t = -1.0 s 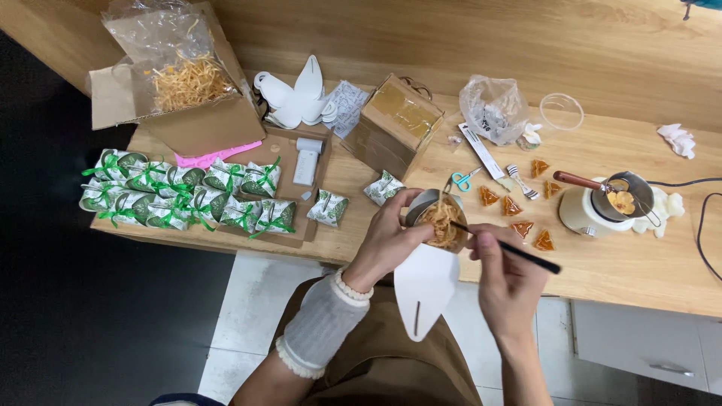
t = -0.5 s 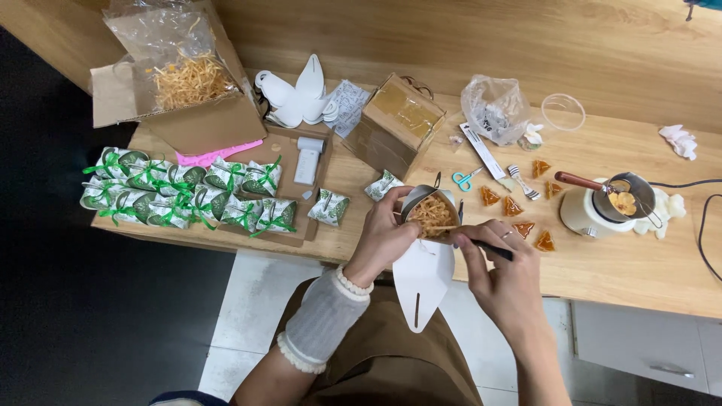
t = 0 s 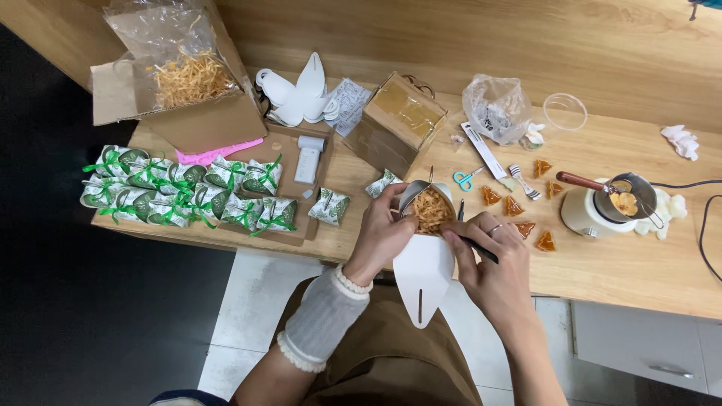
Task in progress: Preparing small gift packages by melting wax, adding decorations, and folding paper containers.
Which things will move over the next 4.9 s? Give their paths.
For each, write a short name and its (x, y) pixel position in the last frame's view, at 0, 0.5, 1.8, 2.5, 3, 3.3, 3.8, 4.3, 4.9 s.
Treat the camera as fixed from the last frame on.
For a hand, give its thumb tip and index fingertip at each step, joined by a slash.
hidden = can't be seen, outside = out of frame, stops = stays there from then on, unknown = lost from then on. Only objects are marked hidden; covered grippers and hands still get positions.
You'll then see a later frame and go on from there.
leaf-patterned folding paper box: (426, 219) (429, 216) (421, 201) (448, 204) (449, 204) (450, 204) (453, 210) (458, 204) (403, 192)
black tweezers: (474, 245) (485, 230) hidden hidden hidden hidden hidden hidden (446, 216)
left hand: (413, 216)/(414, 190) (412, 217)/(411, 186) (412, 210)/(384, 179) (424, 208)/(421, 198) (428, 211)/(427, 188) (424, 213)/(428, 182) (418, 202)/(422, 200) (409, 198)/(413, 202) (406, 194)/(400, 164)
right hand: (451, 234)/(449, 229) (462, 228)/(463, 224) (419, 244)/(477, 203) (443, 223)/(471, 183) (460, 209)/(478, 178) (457, 213)/(481, 178) (426, 220)/(479, 185) (427, 223)/(435, 216) (422, 206)/(433, 169)

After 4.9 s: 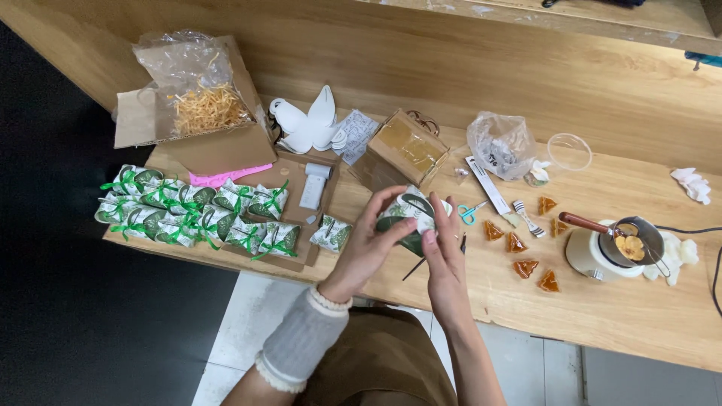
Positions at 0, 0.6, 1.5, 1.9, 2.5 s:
leaf-patterned folding paper box: (407, 219) (378, 167) (378, 221) (381, 211) (381, 211)
small white handheld device: (315, 186) (315, 186) (315, 186) (307, 158) (450, 164)
leaf-patterned package without ribbon: (332, 233) (332, 233) (340, 227) stops
left hand: (411, 221)/(406, 191) (335, 170)/(336, 157) (344, 242)/(335, 212) (316, 190)/(303, 180) (411, 243)/(398, 209)
right hand: (426, 233)/(438, 197) (370, 201)/(404, 166) (395, 243)/(391, 210) (400, 247)/(410, 230) (403, 226)/(408, 219)

